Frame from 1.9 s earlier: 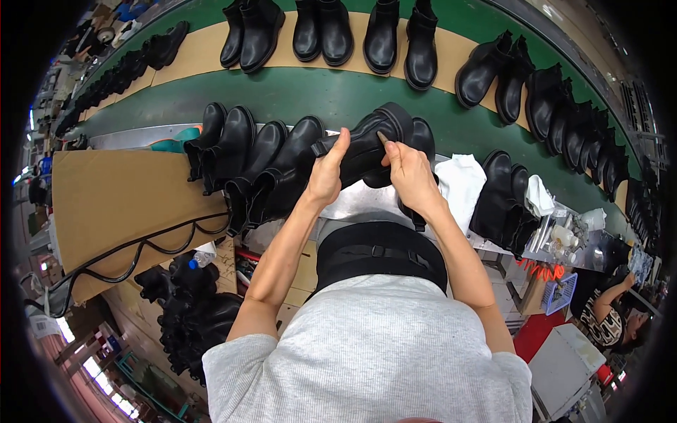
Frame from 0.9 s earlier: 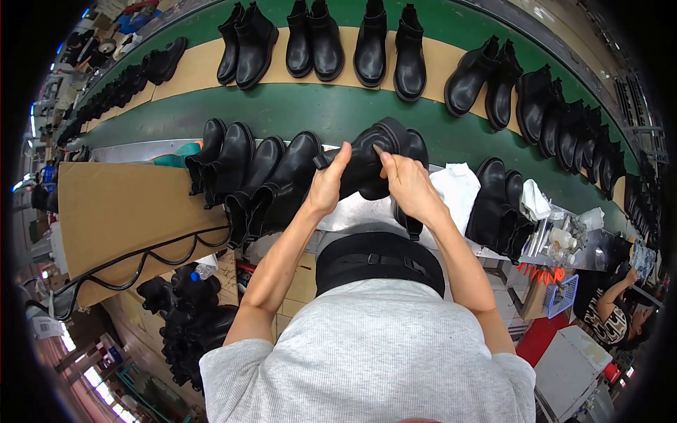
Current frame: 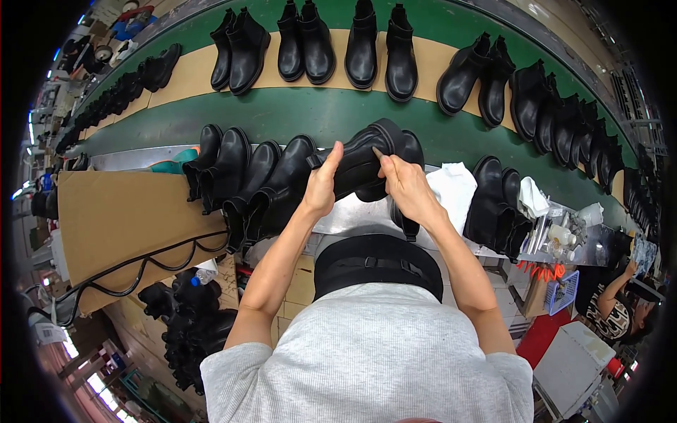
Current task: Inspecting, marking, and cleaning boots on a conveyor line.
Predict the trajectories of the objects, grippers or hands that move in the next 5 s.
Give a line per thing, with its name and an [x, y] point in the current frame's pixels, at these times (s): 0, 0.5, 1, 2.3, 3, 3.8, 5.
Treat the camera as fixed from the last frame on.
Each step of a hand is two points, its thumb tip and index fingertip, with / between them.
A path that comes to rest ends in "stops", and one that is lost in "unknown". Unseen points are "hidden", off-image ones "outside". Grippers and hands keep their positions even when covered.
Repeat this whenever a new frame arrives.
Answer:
black ankle boot: [357, 159] [355, 157] [356, 156] [360, 152] [366, 154] [373, 172] [161, 61]
black ankle boot: [410, 152] [410, 152] [410, 152] [410, 152] [410, 152] [410, 152] [194, 66]
thin pointed stick tool: [378, 153] [378, 163] [377, 151] [370, 146] [381, 144] [468, 178] [455, 192]
left hand: [336, 144]/[357, 145] [330, 139]/[351, 141] [333, 135]/[349, 136] [337, 127]/[355, 135] [345, 131]/[363, 137] [385, 229]/[370, 212] [175, 77]/[166, 79]
right hand: [386, 158]/[388, 175] [387, 165]/[388, 177] [383, 155]/[391, 168] [378, 149]/[380, 175] [388, 146]/[391, 170] [458, 196]/[467, 179] [407, 223]/[418, 192]

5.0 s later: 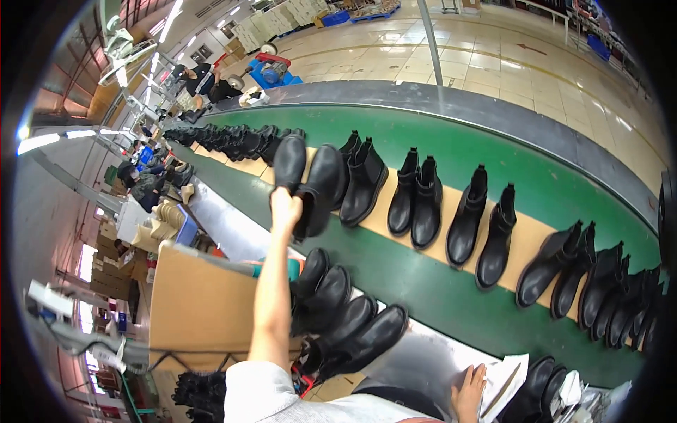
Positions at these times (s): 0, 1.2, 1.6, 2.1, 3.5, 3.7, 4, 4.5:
black ankle boot: [319, 190] [309, 162] stops
black ankle boot: [364, 183] [362, 162] [427, 337] [447, 353] [418, 347] [447, 342] [441, 354] [458, 297]
black ankle boot: [344, 169] [384, 193] [457, 352] [478, 331] [491, 366] [494, 351] [496, 350] [493, 307]
left hand: [299, 193]/[290, 189] [359, 193]/[362, 187] [423, 390]/[429, 385] [408, 330]/[427, 338] [425, 362]/[442, 360] [426, 335]/[438, 330] [429, 340]/[438, 312] [433, 302]/[449, 316]
right hand: [452, 392]/[474, 370] [459, 382]/[480, 363] [469, 383]/[462, 374] [481, 360]/[458, 362] [503, 373]/[483, 370] [511, 362]/[512, 350] [515, 354]/[523, 343] [508, 336]/[494, 337]

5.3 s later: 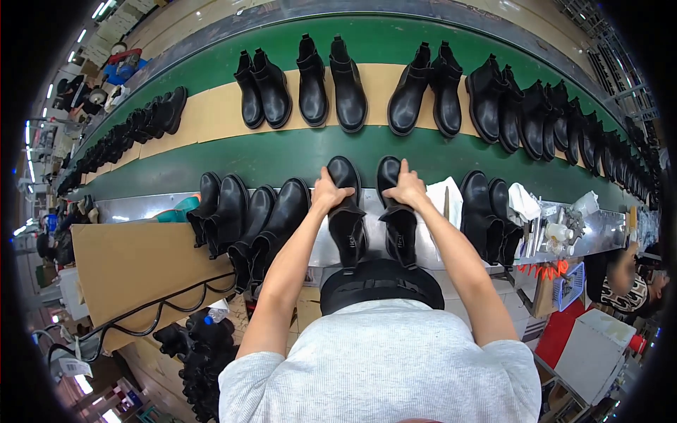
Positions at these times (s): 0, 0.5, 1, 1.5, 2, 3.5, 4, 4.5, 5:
black ankle boot: [346, 209] [337, 221] [318, 225] [342, 158] [348, 183] [370, 183] [373, 183] [377, 185] [354, 179]
black ankle boot: [397, 209] [419, 218] [396, 218] [399, 163] [411, 177] [389, 245] stops
left hand: [352, 195]/[320, 167] [338, 181]/[360, 174] [303, 203]/[326, 199] [323, 164]/[331, 167] [329, 184]/[335, 181] [362, 194]/[356, 205] [365, 196]/[358, 204] [367, 191]/[372, 199] [350, 184]/[310, 162]
right hand: [383, 197]/[411, 162] [421, 186]/[401, 172] [428, 198]/[403, 202] [418, 173]/[417, 162] [426, 198]/[433, 179] [402, 190]/[406, 168] [406, 190]/[408, 170] [410, 182]/[416, 170] [381, 185]/[386, 162]

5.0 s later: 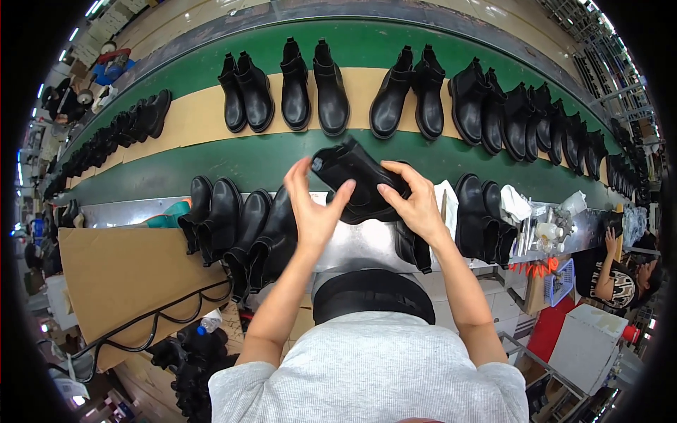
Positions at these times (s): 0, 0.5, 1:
left hand: [354, 186]/[313, 164] [367, 176]/[358, 175] [373, 166]/[360, 163]
right hand: [384, 187]/[388, 165] [391, 175]/[387, 155] [401, 171]/[390, 149]

